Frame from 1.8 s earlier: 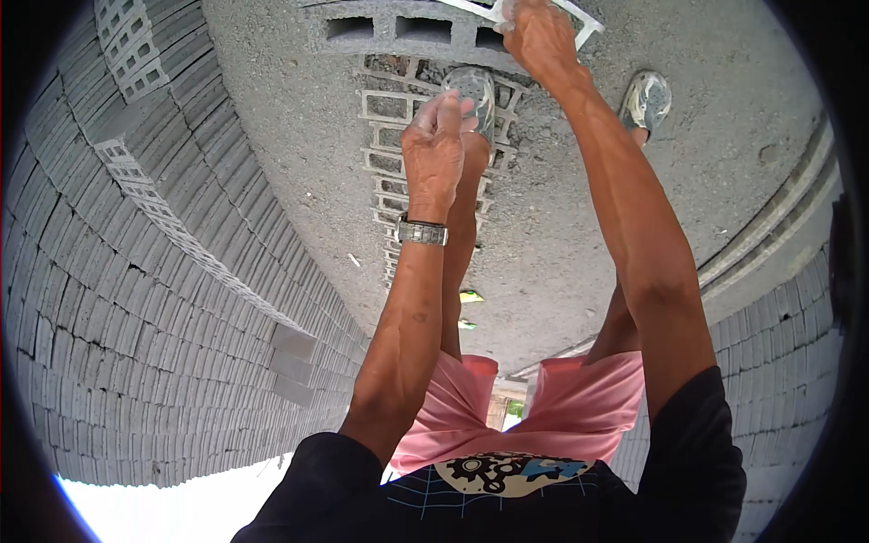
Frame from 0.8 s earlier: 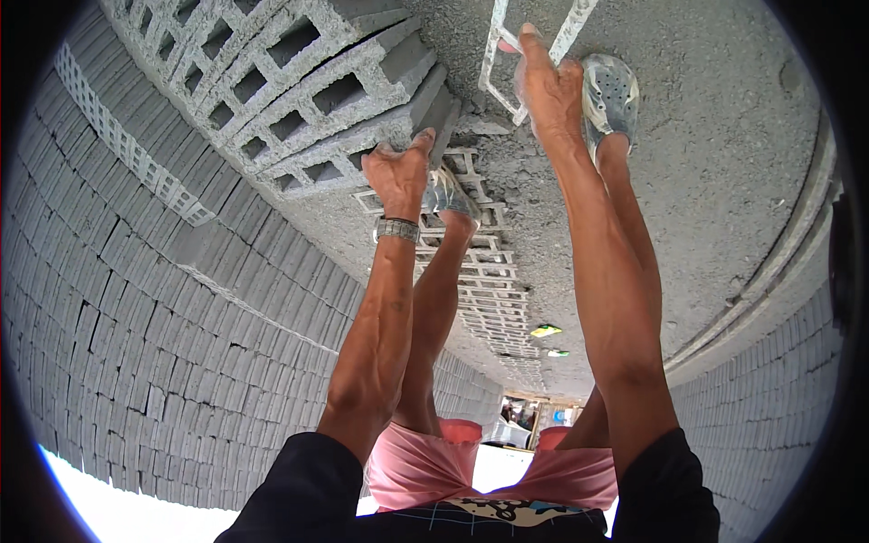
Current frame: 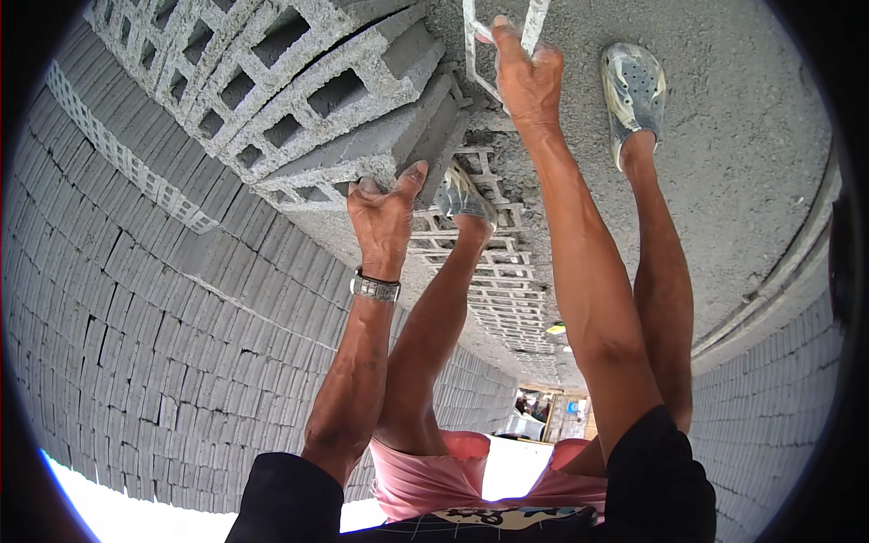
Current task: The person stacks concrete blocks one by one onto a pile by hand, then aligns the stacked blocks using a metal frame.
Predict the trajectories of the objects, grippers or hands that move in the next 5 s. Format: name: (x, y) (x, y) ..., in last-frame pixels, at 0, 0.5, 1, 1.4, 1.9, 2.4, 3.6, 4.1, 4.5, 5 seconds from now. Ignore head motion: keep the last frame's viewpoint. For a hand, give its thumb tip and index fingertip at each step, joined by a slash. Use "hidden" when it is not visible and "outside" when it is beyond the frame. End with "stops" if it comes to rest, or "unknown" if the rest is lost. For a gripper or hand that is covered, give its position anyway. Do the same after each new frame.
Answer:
white metal ladder-shaped frame: (505, 14) (723, 11) hidden outside outside outside outside outside hidden hidden
gray three-hole concrete block: (282, 132) (282, 132) (274, 136) (269, 143) (272, 149) (270, 147) (297, 138) stops
gray three-hole concrete block: (198, 42) (198, 42) (198, 42) (198, 42) (198, 42) (198, 42) (198, 42) (198, 42) (198, 42) (219, 46)
left hand: (424, 164)/(386, 199) (419, 137)/(389, 141) (410, 60)/(378, 96) (387, 102)/(358, 135) (384, 107)/(351, 141) (397, 99)/(372, 138) (329, 38)/(291, 83) (339, 43)/(292, 86) (344, 17)/(314, 36) outside
right hand: (497, 24)/(488, 44) (684, 17)/(650, 19) unknown

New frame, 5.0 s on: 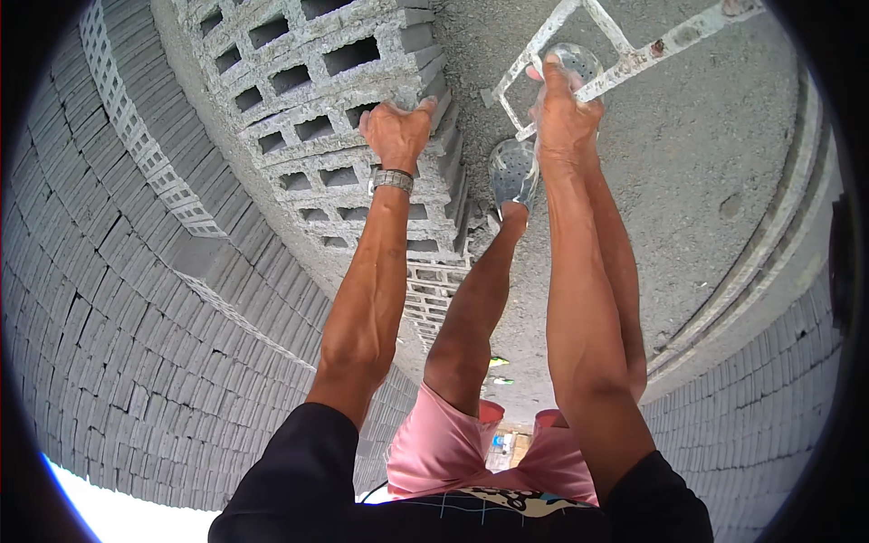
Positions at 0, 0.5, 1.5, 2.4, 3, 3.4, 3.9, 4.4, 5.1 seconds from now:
white metal ladder-shaped frame: (604, 38) (476, 15) outside outside outside outside outside hidden hidden
gray three-hole concrete block: (289, 79) (289, 79) (280, 87) (270, 96) (280, 80) (280, 80) (280, 80) (280, 80) hidden
gray three-hole concrete block: (269, 31) (269, 31) (269, 31) (269, 31) (260, 43) (250, 46) (257, 39) (255, 20) (255, 20)
left hand: (424, 110)/(390, 126) (407, 132)/(372, 155) (409, 48)/(377, 73) (400, 66)/(365, 94) outside/(354, 28) (361, 10)/(317, 39) (388, 6)/(354, 33) outside outside
right hand: (543, 70)/(532, 75) (465, 24)/(458, 35) outside outside/(484, 1) outside outside outside outside outside

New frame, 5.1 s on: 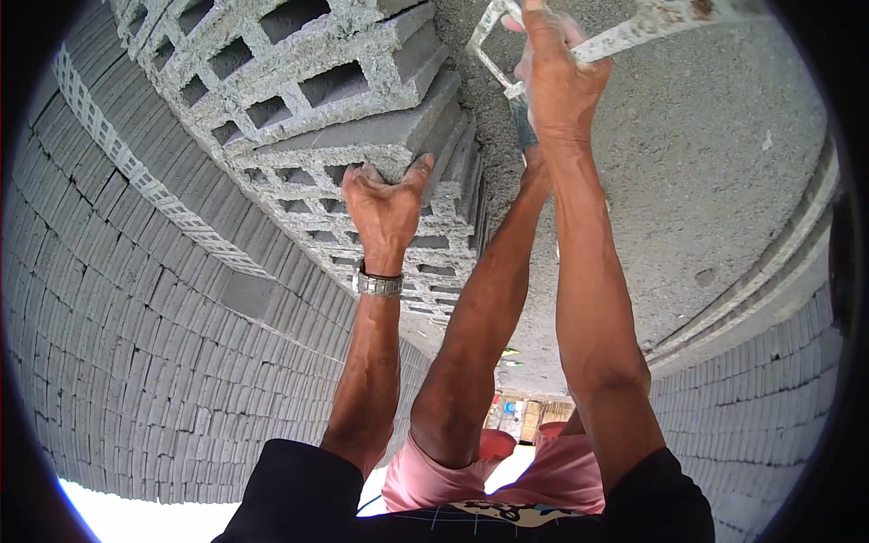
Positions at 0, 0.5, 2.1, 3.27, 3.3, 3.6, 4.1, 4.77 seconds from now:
white metal ladder-shaped frame: (591, 16) (648, 25) outside hidden hidden outside outside hidden
gray three-hole concrete block: (231, 58) (231, 58) (231, 58) (223, 72) (224, 74) (231, 76) (234, 76) (249, 51)
left hand: (429, 157)/(398, 175) (447, 148)/(414, 160) (415, 68)/(372, 78) (371, 41)/(319, 78) (375, 40)/(320, 78) (382, 41)/(333, 86) (374, 39)/(328, 78) outside
right hand: (529, 13)/(515, 27) (599, 54)/(582, 67) outside/(621, 10) unknown

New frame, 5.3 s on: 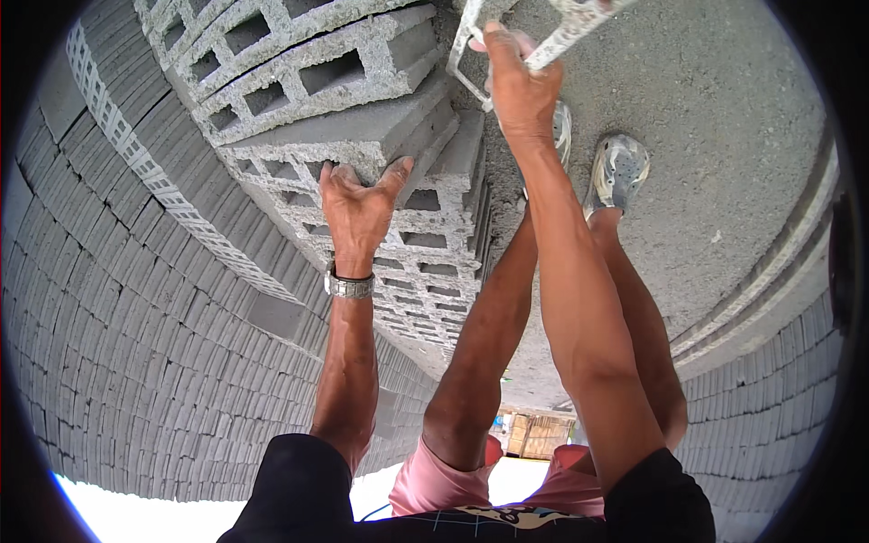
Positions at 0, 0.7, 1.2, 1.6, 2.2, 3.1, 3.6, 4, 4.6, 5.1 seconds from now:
white metal ladder-shaped frame: (523, 16) (489, 20) (703, 56) (720, 145) (779, 109) outside outside hidden hidden outside
rough stone chunk: (480, 3) (480, 3) (480, 3) outside outside stops
gray three-hole concrete block: (292, 167) (300, 165) (304, 155) (304, 155) (304, 155) (304, 155) (304, 155) (304, 155) hidden hidden
gray three-hole concrete block: (265, 98) (265, 98) (265, 98) (265, 98) (255, 106) (264, 109) (266, 113) (284, 102) stops
left hand: (407, 161)/(370, 183) (419, 162)/(378, 197) (383, 133)/(354, 126) outside/(449, 8) (404, 56)/(359, 85) (392, 104)/(333, 140) (389, 112)/(332, 148) (420, 81)/(382, 82) (396, 7)/(361, 37) (371, 23)/(316, 62)
right hand: (500, 29)/(488, 41) (487, 63)/(485, 74) (625, 55)/(603, 66) (650, 141)/(625, 142) (724, 96)/(690, 94) outside (482, 3)/(476, 23) unknown

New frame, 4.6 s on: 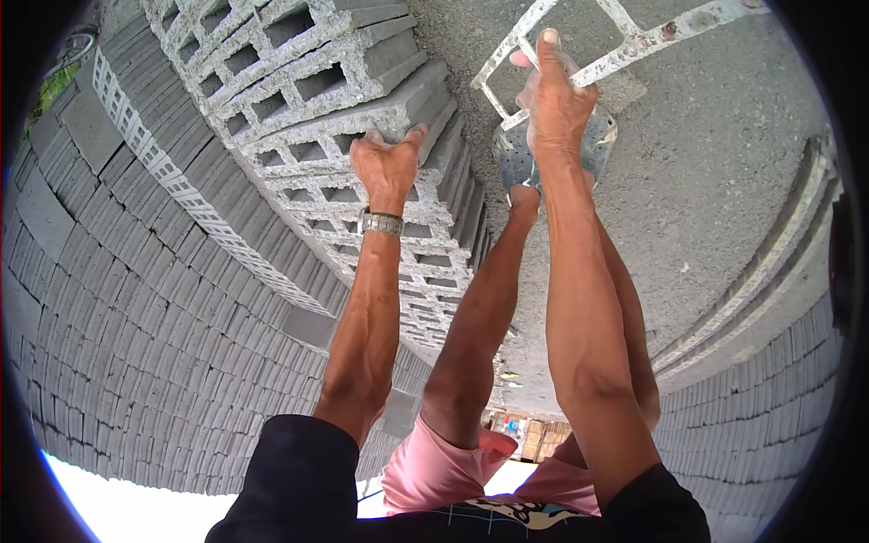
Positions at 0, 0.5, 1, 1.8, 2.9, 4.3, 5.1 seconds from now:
white metal ladder-shaped frame: (597, 30) (474, 27) (653, 36) outside outside outside outside
left hand: (415, 133)/(392, 156) (401, 159)/(368, 189) (417, 143)/(386, 147) (370, 90)/(340, 126) (360, 108)/(313, 144) (344, 23)/(317, 54) (359, 27)/(327, 59)
right hand: (544, 31)/(521, 56) (459, 42)/(455, 58) (592, 60)/(571, 77) outside (439, 8)/(438, 26) outside outside

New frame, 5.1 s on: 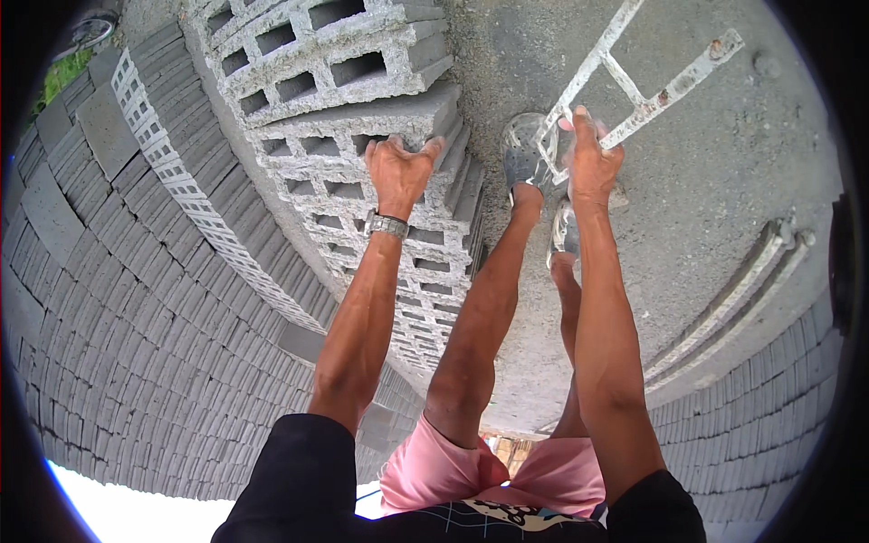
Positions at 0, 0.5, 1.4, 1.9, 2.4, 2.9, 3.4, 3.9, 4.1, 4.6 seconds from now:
white metal ladder-shaped frame: (621, 81) (767, 133) outside outside (713, 8) outside outside hidden hidden hidden
gray three-hole concrete block: (276, 38) (276, 38) (276, 38) (276, 38) (276, 38) (269, 45) (261, 30) (279, 15) stops
gray three-hole concrete block: outside outside outside outside outside outside outside outside outside (240, 14)
left hand: (433, 140)/(402, 159) (419, 67)/(373, 68) (417, 109)/(377, 136) (415, 108)/(374, 137) (416, 60)/(372, 60) (383, 30)/(343, 61) (376, 34)/(322, 64) outside/(363, 0) outside outside/(308, 5)
right hand: (577, 112)/(562, 124) (706, 136)/(677, 141) (482, 3)/(477, 21) (479, 7)/(479, 25) (652, 5)/(633, 19) outside outside outside outside unknown

